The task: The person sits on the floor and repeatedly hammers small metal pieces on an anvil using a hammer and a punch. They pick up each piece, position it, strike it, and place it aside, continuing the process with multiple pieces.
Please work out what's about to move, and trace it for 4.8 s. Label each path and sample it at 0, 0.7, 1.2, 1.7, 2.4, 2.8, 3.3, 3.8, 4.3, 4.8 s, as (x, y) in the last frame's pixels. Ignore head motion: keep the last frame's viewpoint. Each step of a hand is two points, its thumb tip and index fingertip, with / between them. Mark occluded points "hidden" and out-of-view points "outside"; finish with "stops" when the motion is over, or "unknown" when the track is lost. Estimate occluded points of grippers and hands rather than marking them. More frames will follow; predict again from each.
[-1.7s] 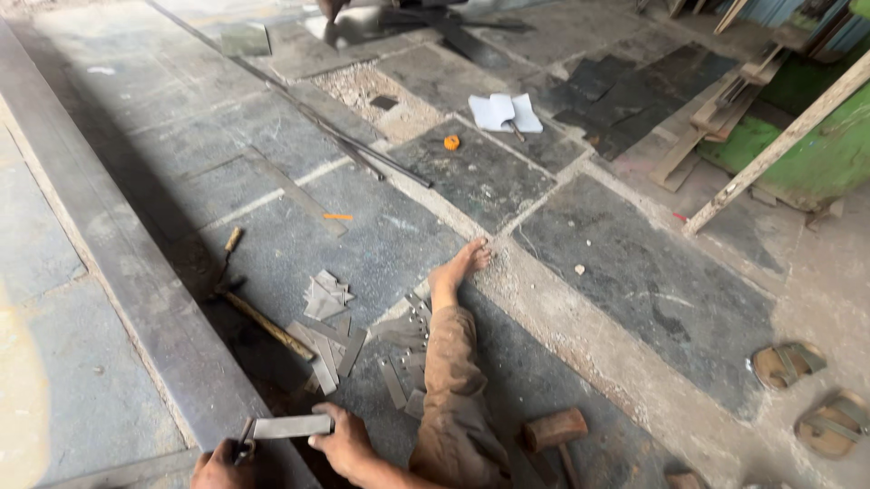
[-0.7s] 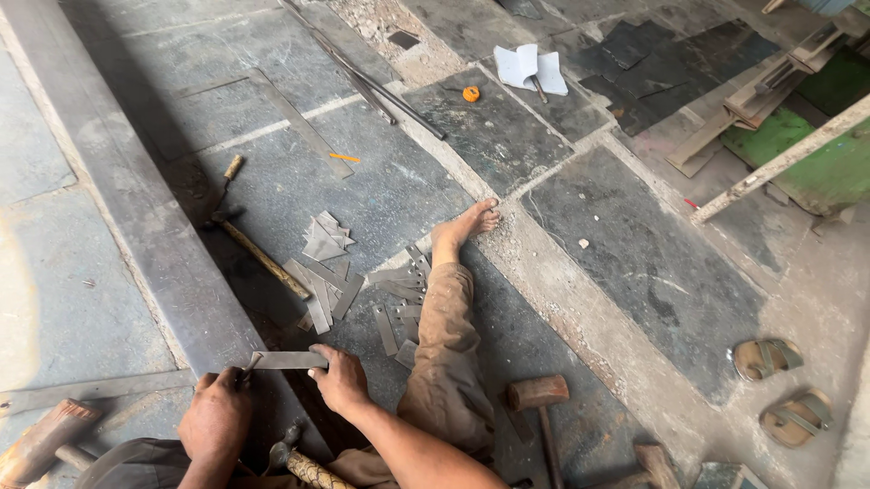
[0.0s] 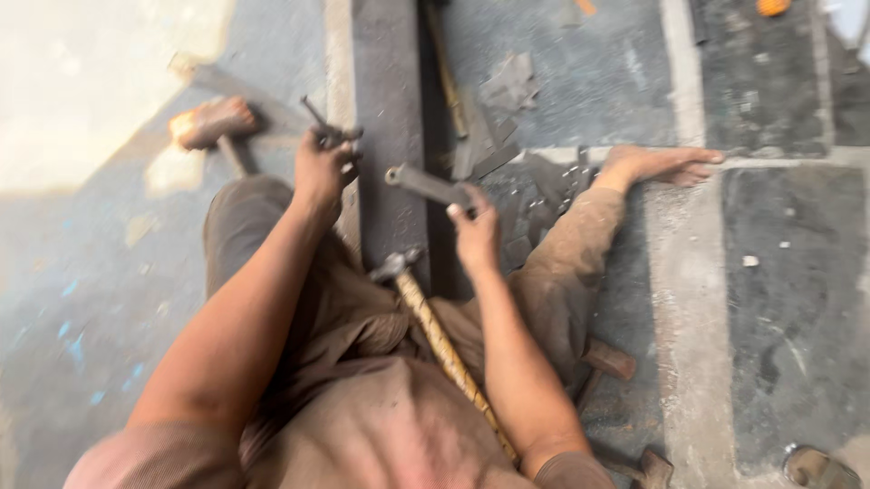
ball-peen hammer with patterned yellow handle: (440, 342) (440, 342) (440, 342) (440, 342) (440, 342) (440, 342) (440, 342) (439, 342) (707, 223) (464, 197)
dark steel punch: (324, 124) (352, 145) (357, 148) (355, 129) (372, 136) (376, 139) (372, 138) (383, 142) (394, 149) (403, 161)
small flat metal strip: (432, 187) (414, 187) (415, 186) (427, 186) (422, 188) (423, 188) (420, 188) (426, 188) stops
left hand: (347, 144)/(337, 129) (370, 165)/(355, 162) (377, 165)/(362, 158) (370, 145)/(361, 129) (385, 153)/(379, 141) (387, 158)/(382, 146) (387, 157)/(381, 144) (393, 161)/(384, 153) (397, 166)/(390, 157) (399, 171)/(400, 156)
right hand: (448, 209)/(456, 188) (437, 204)/(446, 182) (436, 204)/(448, 179) (446, 204)/(455, 181) (440, 205)/(449, 181) (440, 205)/(449, 180) (438, 206)/(448, 180) (418, 339)/(429, 299) (623, 295)/(678, 253) (490, 231)/(492, 192)

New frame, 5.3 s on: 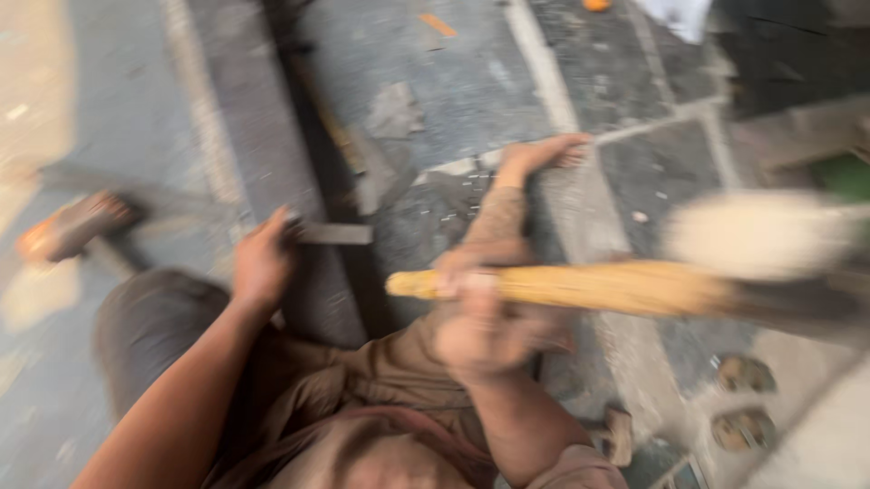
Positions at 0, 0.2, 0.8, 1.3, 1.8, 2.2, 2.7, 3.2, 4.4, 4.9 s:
ball-peen hammer with patterned yellow handle: (632, 285) (392, 247) (363, 361) (375, 365) (403, 380) stops
dark steel punch: (291, 223) (288, 222) (278, 216) (296, 250) (288, 246) (328, 262) (304, 209) (242, 173) (247, 172) (246, 199)
small flat metal strip: (333, 234) (316, 232) (324, 231) (320, 272) (316, 268) (393, 232) outside (437, 199) stops
small flat metal strip: hidden hidden hidden hidden hidden hidden hidden hidden (398, 185) (349, 236)
left hand: (289, 234)/(291, 219) (295, 229)/(292, 221) (296, 224)/(289, 221) (299, 261)/(299, 247) (304, 253)/(302, 236) (338, 248)/(347, 240) (321, 210)/(320, 200) (260, 165)/(255, 162) (273, 173)/(256, 170) (264, 203)/(250, 194)
right hand: (468, 273)/(463, 281) (386, 279)/(383, 222) (358, 379)/(354, 348) (358, 373)/(364, 359) (343, 292)/(354, 288) (418, 261)/(413, 265) outside (437, 237)/(431, 245) (402, 211)/(407, 199) (359, 257)/(363, 227)

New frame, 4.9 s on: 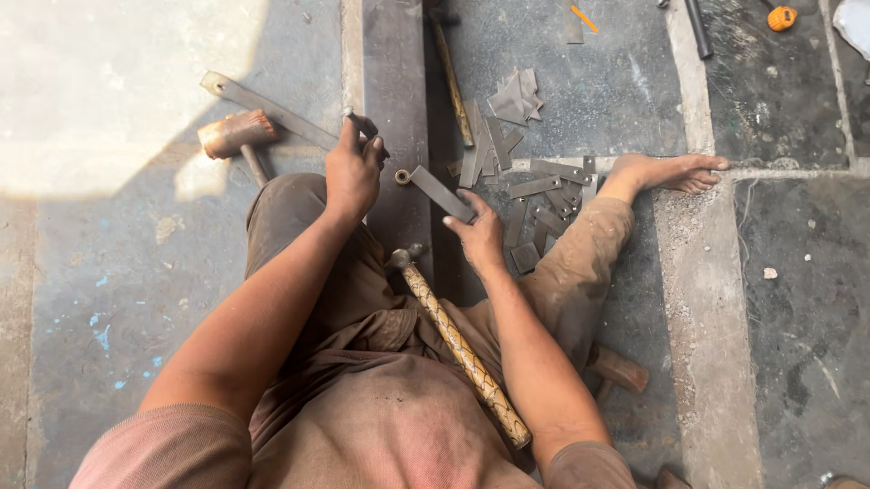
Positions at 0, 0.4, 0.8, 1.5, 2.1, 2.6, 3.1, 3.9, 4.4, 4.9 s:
ball-peen hammer with patterned yellow handle: (457, 342) (457, 342) (457, 342) (457, 342) (457, 342) (457, 342) (448, 322) (592, 169) (709, 252) (450, 234)
dark steel punch: (364, 130) (369, 132) (379, 133) (385, 140) (387, 142) (389, 149) (395, 142) (411, 158) stops
small flat metal strip: (442, 194) (437, 192) (429, 191) (425, 191) (423, 189) (427, 187) (432, 187) (438, 189) (438, 188) (458, 188)
left hand: (378, 138)/(369, 127) (381, 141)/(375, 130) (388, 149)/(385, 139) (395, 155)/(389, 146) (395, 160)/(392, 150) (393, 163)/(391, 151) (397, 163)/(399, 151) (400, 171)/(407, 160) (404, 166)/(406, 159) (400, 168)/(410, 149)
right hand: (446, 217)/(457, 189) (448, 211)/(453, 185) (444, 208)/(446, 180) (440, 208)/(442, 182) (440, 204)/(442, 180) (434, 232)/(458, 207) (439, 336)/(451, 296) (528, 221)/(535, 211) (839, 300)/(851, 276) (456, 283)/(471, 226)

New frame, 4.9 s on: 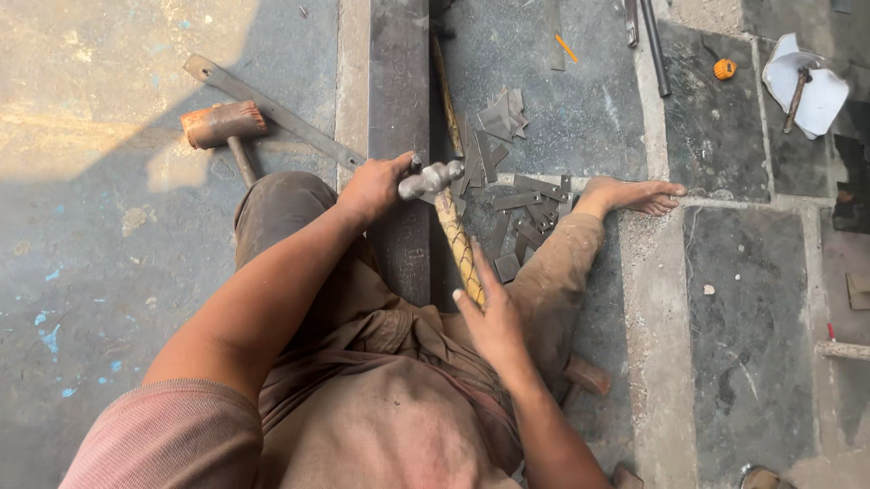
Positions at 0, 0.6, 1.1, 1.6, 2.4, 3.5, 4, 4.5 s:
ball-peen hammer with patterned yellow handle: (459, 247) (432, 337) stops
dark steel punch: (412, 164) (398, 141) (404, 148) (367, 120) (373, 111) (366, 147) (379, 144) (379, 147)
small flat metal strip: (453, 201) (420, 165) (419, 166) (538, 191) (529, 191) stops
small flat metal strip: hidden hidden hidden hidden (465, 180) (429, 196) stops
left hand: (403, 178)/(415, 161) (395, 145)/(392, 140) (404, 153)/(406, 147) (385, 128)/(376, 129) (389, 125)/(374, 134) (378, 159)/(372, 148) (391, 160)/(387, 151) (391, 162)/(389, 155)
right hand: (460, 293)/(477, 240) (415, 346)/(432, 310) (438, 175)/(453, 163) (521, 203)/(521, 202) (464, 195)/(477, 199) (446, 217)/(455, 193) stops

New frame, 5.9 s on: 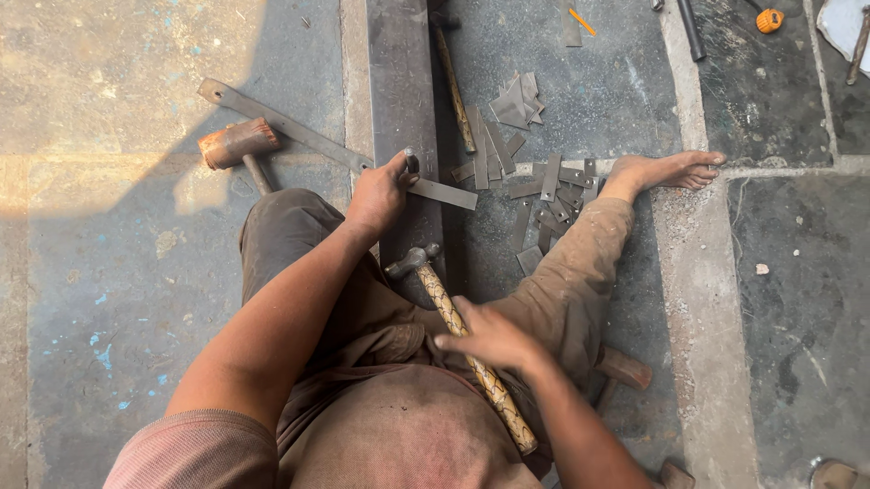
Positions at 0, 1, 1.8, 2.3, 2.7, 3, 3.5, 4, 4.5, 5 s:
ball-peen hammer with patterned yellow handle: (462, 337) (480, 218) (482, 228) (450, 334) (451, 337) stops
dark steel punch: (411, 163) (413, 164) (422, 173) (399, 144) (398, 143) (385, 140) (371, 138) (374, 123) (370, 120) (392, 143)
small flat metal strip: (442, 193) (436, 191) (442, 193) (451, 148) (433, 155) (431, 152) (458, 153) (581, 178) stops
small flat metal strip: hidden hidden hidden hidden hidden hidden hidden (492, 177) (482, 175) (526, 184)
left hand: (412, 174)/(410, 166) (418, 178)/(417, 162) (416, 179)/(417, 169) (410, 153)/(406, 147) (400, 150)/(395, 144) (395, 147)/(392, 142) (388, 141)/(385, 139) (390, 125)/(377, 133) (388, 128)/(376, 136) (399, 151)/(388, 160)
right hand: (440, 329)/(461, 289) (487, 250)/(499, 199) (484, 272)/(503, 224) (435, 349)/(447, 307) (431, 341)/(448, 308) (457, 235)/(478, 208) (476, 168)/(480, 149) (484, 193)/(493, 195) (481, 189)/(496, 189) (531, 204)/(541, 189)

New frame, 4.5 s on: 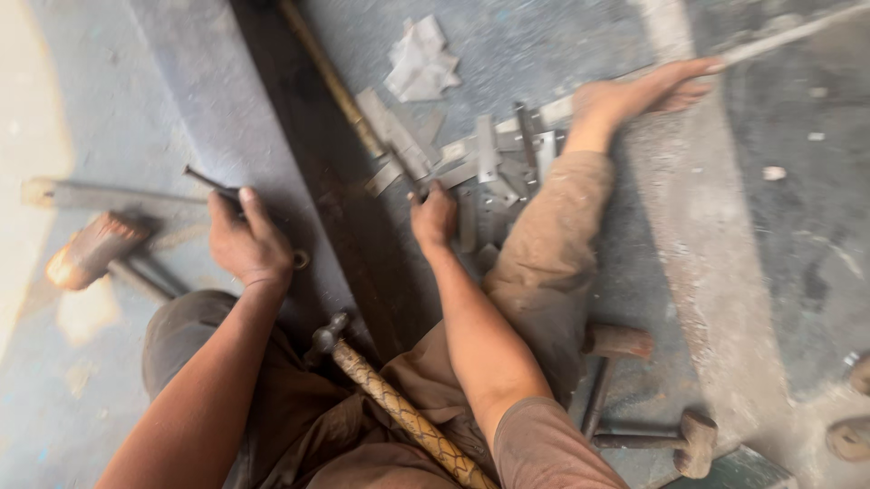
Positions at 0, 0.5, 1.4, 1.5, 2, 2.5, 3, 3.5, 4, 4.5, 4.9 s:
ball-peen hammer with patterned yellow handle: (397, 405) (397, 405) (397, 405) (397, 405) (397, 405) (397, 405) (397, 405) (397, 405) (412, 410) outside (414, 344)
dark steel punch: (217, 187) (265, 196) (238, 246) (250, 248) (256, 253) (253, 257) (261, 255) (270, 254) (286, 256) (300, 254) (304, 259)
small flat metal strip: (405, 171) (444, 194) (365, 250) (362, 252) (355, 255) (351, 254) (354, 252) (343, 275) (327, 276) (347, 274) (347, 276)
left hand: (244, 190)/(238, 199) (275, 206)/(273, 213) (261, 253)/(253, 240) (270, 256)/(261, 240) (275, 264)/(273, 255) (269, 264)/(266, 252) (284, 269)/(284, 255) (288, 272)/(285, 260) (297, 272)/(297, 261) (304, 270)/(301, 260) (305, 270)/(304, 263)
right hand: (409, 188)/(427, 181) (457, 217)/(466, 192) (391, 265)/(390, 232) (388, 266)/(386, 232) (379, 268)/(379, 234) (378, 266)/(378, 233) (378, 266)/(379, 233) (379, 305)/(399, 272) (401, 433)/(412, 363) unknown

